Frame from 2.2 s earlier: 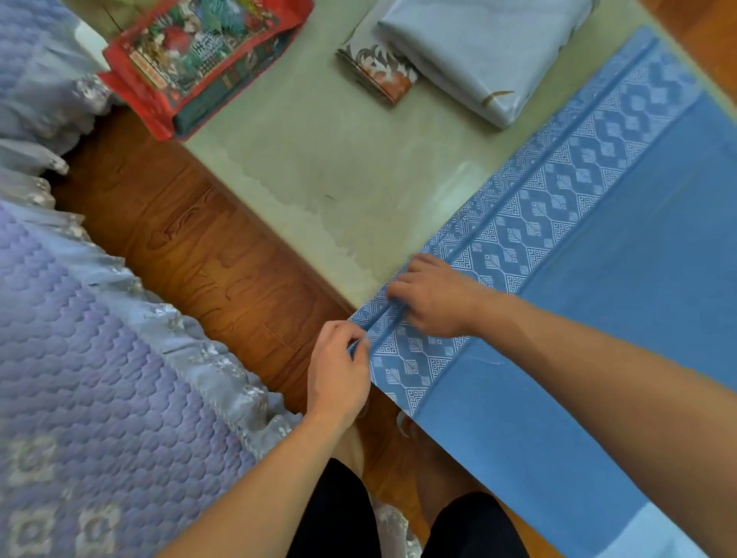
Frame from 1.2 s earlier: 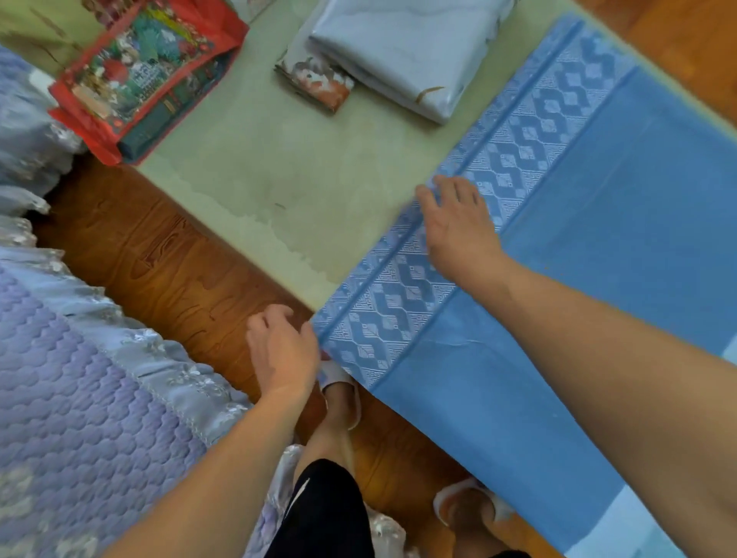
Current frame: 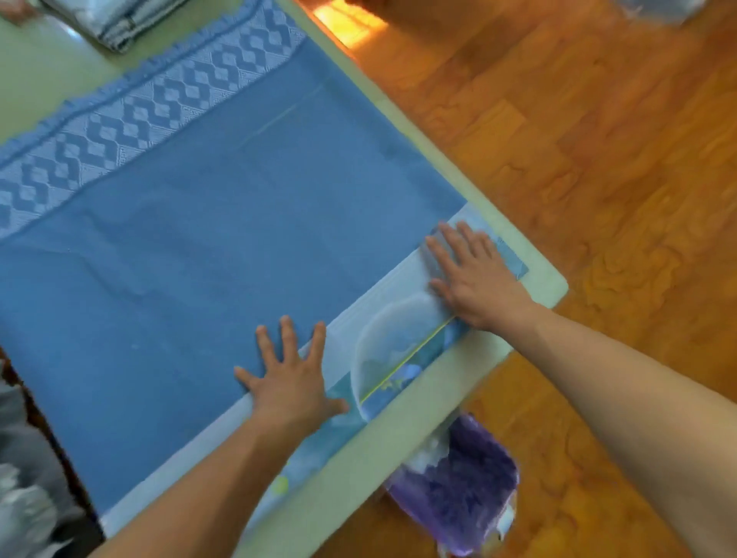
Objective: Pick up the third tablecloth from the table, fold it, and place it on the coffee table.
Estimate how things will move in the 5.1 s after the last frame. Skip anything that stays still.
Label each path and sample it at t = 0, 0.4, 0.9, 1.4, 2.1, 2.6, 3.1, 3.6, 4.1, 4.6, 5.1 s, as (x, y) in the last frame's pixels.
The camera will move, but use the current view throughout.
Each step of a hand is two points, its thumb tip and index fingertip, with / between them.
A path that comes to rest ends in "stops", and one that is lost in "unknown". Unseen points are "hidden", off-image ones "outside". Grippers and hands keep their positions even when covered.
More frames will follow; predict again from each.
blue tablecloth with patterned border: (236, 247) (241, 245) (269, 213) (251, 211) (219, 171) (248, 166) (275, 175) (265, 194) (267, 170) (297, 214) (294, 251)
left hand: (348, 399)/(317, 320) (353, 401)/(317, 322) (407, 210)/(351, 216) (413, 172)/(347, 210) (392, 128)/(398, 139) (428, 153)/(405, 150) (427, 123)/(395, 150) (444, 141)/(395, 157) (429, 117)/(395, 139) (494, 241)/(471, 267) (475, 280)/(461, 305)
right hand: (436, 277)/(437, 239) (469, 267)/(470, 228) (474, 198)/(463, 195) (382, 37)/(381, 41) (257, 3)/(270, 7) (269, 13)/(277, 9) (395, 82)/(365, 98) (300, 4)/(258, 9) (383, 151)/(352, 171) (409, 203)/(376, 217) (381, 408)/(345, 437)

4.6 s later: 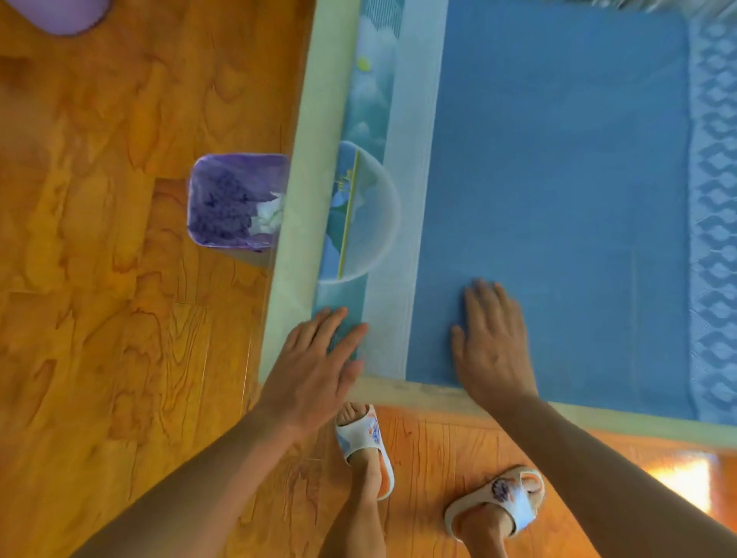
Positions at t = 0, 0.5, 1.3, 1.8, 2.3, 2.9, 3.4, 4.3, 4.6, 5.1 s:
blue tablecloth with patterned border: (541, 207) (515, 174) (498, 158) (529, 158) (546, 198) (580, 211) (596, 204) (608, 318) outside (587, 167)
left hand: (358, 353)/(357, 321) (346, 310)/(339, 286) (358, 214)/(359, 167) (354, 203)/(356, 161) (347, 362)/(324, 331) (393, 321)/(364, 314) (335, 334)/(341, 323) (348, 497)/(351, 478) (358, 379)/(394, 410) (449, 29)/(460, 44)
right hand: (458, 325)/(472, 293) (343, 151)/(351, 122) outside (360, 129)/(364, 108) (576, 409)/(605, 387) (633, 394)/(618, 401) outside outside outside outside

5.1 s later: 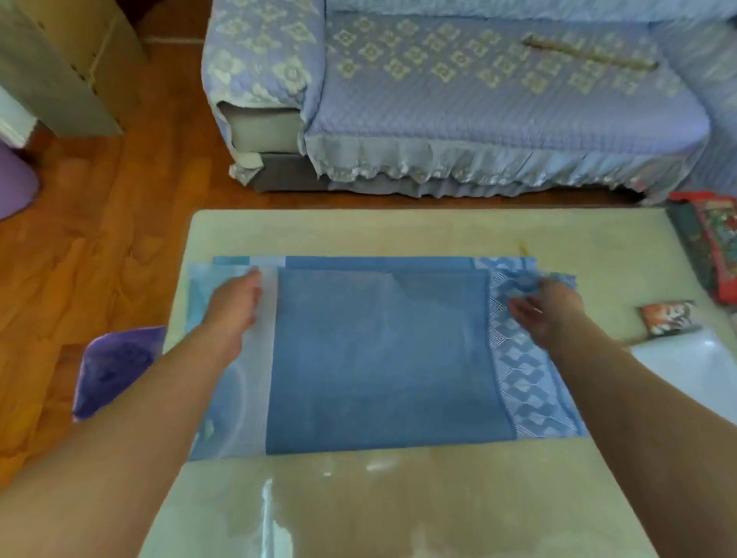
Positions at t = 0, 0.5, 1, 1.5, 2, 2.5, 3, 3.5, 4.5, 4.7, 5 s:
blue tablecloth with patterned border: (380, 351) (375, 351) (377, 344) (374, 343) (375, 343) (367, 331) (372, 334) (367, 336) (396, 331) (393, 331) (386, 331)
left hand: (259, 273)/(267, 282) (267, 300)/(267, 284) (277, 262)/(278, 268) (272, 256)/(275, 260) (274, 260)/(276, 251) (258, 391)/(245, 361) (255, 392)/(242, 362) (336, 385)/(327, 352) (397, 382)/(388, 351) stops
right hand: (526, 289)/(524, 282) (423, 288)/(417, 274) (430, 265)/(430, 269) (425, 257)/(428, 258) (429, 256)/(428, 259) (388, 295)/(384, 280) (303, 397)/(308, 367) (419, 393)/(428, 360) (510, 369)/(527, 340) (450, 302)/(462, 278) (486, 258)/(503, 240)

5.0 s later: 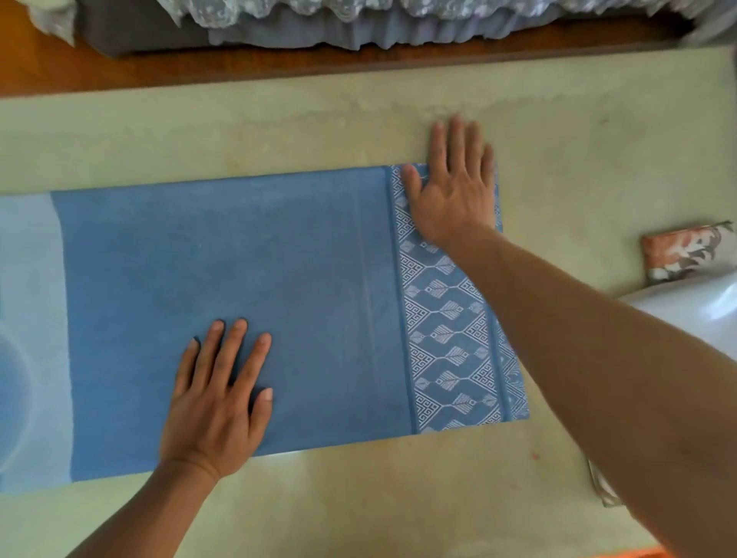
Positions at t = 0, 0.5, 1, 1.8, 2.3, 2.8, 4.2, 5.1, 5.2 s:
blue tablecloth with patterned border: (236, 311) (225, 310) (217, 311) (215, 325) (205, 321) (229, 322) (272, 342) (255, 370) (249, 378)
left hand: (263, 383)/(253, 334) (262, 379)/(256, 329) (257, 380)/(252, 332) (17, 443)/outside (16, 443)/(2, 396) outside (222, 519)/(179, 456) (206, 503)/(195, 467) (237, 416)/(245, 414)
right hand: (413, 164)/(449, 124) (424, 191)/(451, 147) (406, 377)/(427, 333) (261, 365)/(289, 317) (428, 371)/(485, 344) (309, 405)/(322, 355) (399, 292)/(396, 298) (361, 359)/(359, 363) (319, 397)/(321, 399)

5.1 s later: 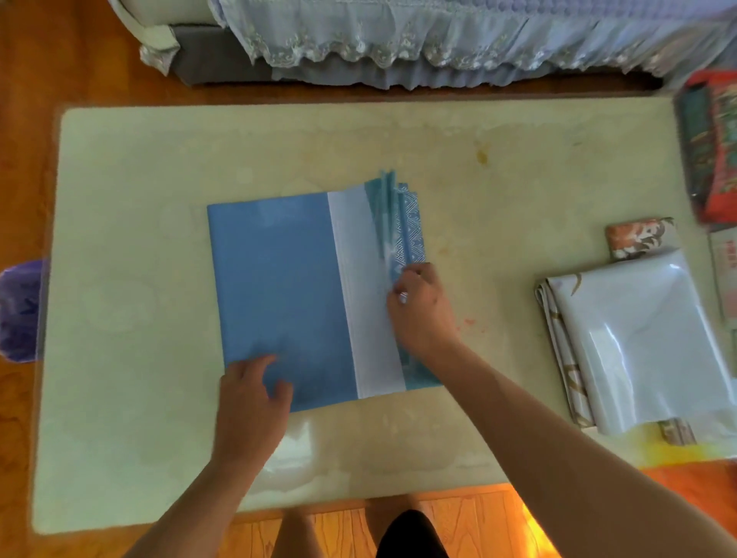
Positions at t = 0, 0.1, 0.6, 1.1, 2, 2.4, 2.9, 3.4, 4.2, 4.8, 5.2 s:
blue tablecloth with patterned border: (325, 293) (323, 295) (330, 294) (330, 290) (338, 282) (336, 290) (336, 298) (335, 295) (336, 288) (331, 290) (322, 290)
left hand: (284, 385)/(275, 363) (324, 306)/(321, 316) (346, 274)/(348, 271) (369, 255)/(346, 222) (346, 248)/(324, 198) (414, 228)/(379, 217) (336, 197)/(331, 194) (330, 191)/(330, 193) (315, 255)/(291, 220) (269, 294)/(238, 267) (266, 298)/(240, 268)
right hand: (401, 290)/(398, 295) (370, 313)/(371, 314) (424, 216)/(429, 186) (411, 194)/(411, 194) (399, 186)/(400, 185) (414, 184)/(403, 186) (401, 188)/(404, 187) (408, 192)/(414, 197) (419, 206)/(417, 212) (414, 213)/(414, 214) (322, 263)/(322, 228)

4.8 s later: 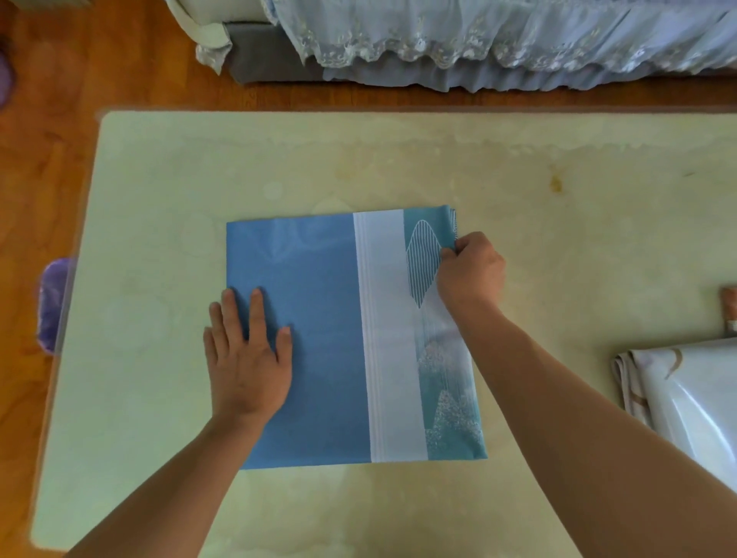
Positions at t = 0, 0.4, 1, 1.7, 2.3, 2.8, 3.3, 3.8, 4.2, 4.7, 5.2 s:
blue tablecloth with patterned border: (351, 334) (341, 333) (350, 334) (333, 329) (344, 337) (348, 333) (343, 338) (344, 334) (340, 286) (334, 272) (338, 274)
left hand: (282, 331)/(253, 297) (279, 334)/(255, 297) (283, 261)/(266, 216) (290, 417)/(284, 366) (266, 395)/(275, 357) (253, 360)/(234, 334) (211, 409)/(246, 356) (245, 391)/(268, 357) (226, 290)/(242, 324) (225, 264)/(235, 298) (220, 260)/(224, 281)
right hand: (458, 251)/(458, 251) (343, 303)/(347, 262) (394, 260)/(424, 222) (291, 387)/(302, 348) (448, 371)/(436, 346) (444, 366)/(436, 329) (443, 366)/(437, 330) (468, 371)/(440, 336) (463, 316)/(474, 330) (454, 262)/(461, 285) (448, 249)/(462, 254)

